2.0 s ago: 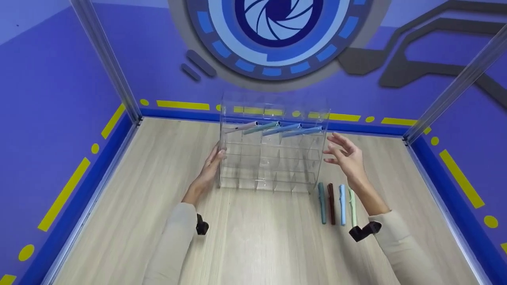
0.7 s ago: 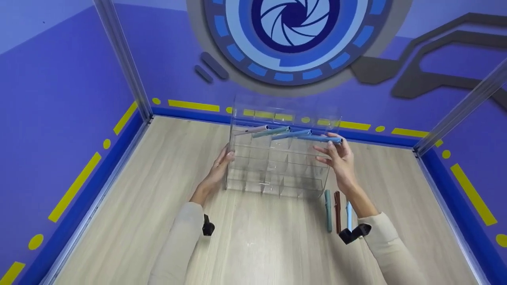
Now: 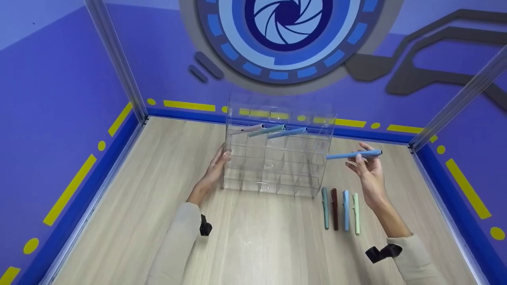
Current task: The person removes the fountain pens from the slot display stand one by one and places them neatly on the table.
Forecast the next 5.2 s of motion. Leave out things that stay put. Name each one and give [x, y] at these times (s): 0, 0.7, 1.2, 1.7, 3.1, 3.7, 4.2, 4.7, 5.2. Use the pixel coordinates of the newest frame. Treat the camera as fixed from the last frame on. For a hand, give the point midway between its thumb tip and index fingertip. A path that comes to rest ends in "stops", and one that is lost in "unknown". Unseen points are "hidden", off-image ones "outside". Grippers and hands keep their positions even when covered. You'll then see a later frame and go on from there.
blue fountain pen: [354, 155] [375, 191] [372, 203] [371, 215] [376, 212] stops
blue fountain pen: [287, 133] [287, 133] [287, 133] [287, 133] [287, 133] [287, 133] [287, 132] [293, 133] [316, 131]
right hand: [360, 152] [377, 182] [372, 196] [370, 209] [366, 188] [314, 135] [296, 131] [302, 133] [327, 131]

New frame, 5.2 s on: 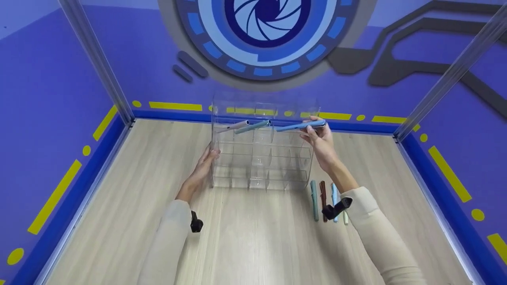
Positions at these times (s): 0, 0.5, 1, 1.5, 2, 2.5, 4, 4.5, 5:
blue fountain pen: [301, 126] [325, 135] [341, 146] [354, 160] [364, 173] [368, 187] [361, 197] stops
right hand: [311, 125] [334, 128] [349, 135] [360, 149] [368, 167] [373, 182] [372, 199] [367, 184] [326, 163]

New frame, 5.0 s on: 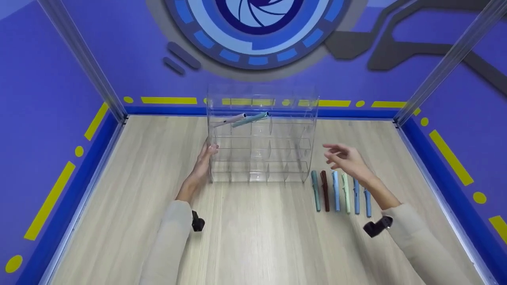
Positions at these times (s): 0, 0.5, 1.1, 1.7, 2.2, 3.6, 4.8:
teal green fountain pen: [250, 120] [250, 120] [253, 120] [299, 119] [335, 128] [379, 172] [382, 194]
right hand: [327, 153] [283, 126] [262, 120] [308, 117] [342, 121] [380, 165] [385, 189]

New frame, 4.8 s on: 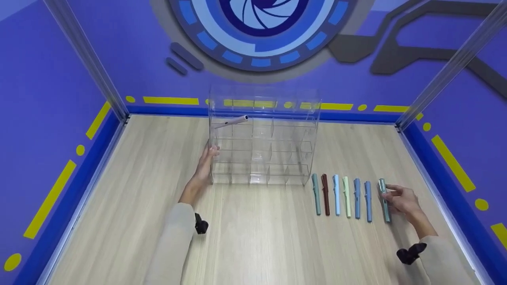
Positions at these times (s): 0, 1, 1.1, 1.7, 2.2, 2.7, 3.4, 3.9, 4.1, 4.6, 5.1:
pale pink fountain pen: [232, 122] [232, 122] [232, 122] [232, 122] [232, 122] [232, 122] [232, 122] [232, 123] [234, 122] [246, 117] [281, 113]
right hand: [386, 194] [387, 188] [387, 185] [344, 157] [297, 146] [257, 123] [238, 122] [239, 122] [241, 121] [254, 118] [289, 111]

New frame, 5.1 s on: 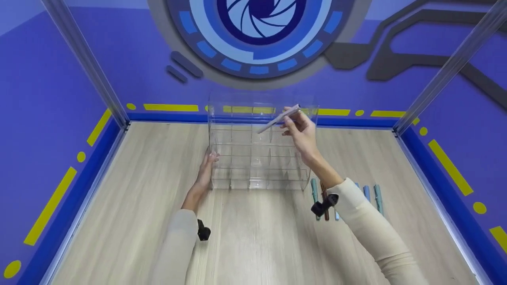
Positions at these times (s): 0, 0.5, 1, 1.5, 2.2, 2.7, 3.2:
pale pink fountain pen: [279, 119] [318, 126] [345, 138] [371, 148] [391, 169] [394, 189] hidden
right hand: [287, 117] [326, 119] [352, 131] [375, 141] [396, 160] [398, 181] unknown

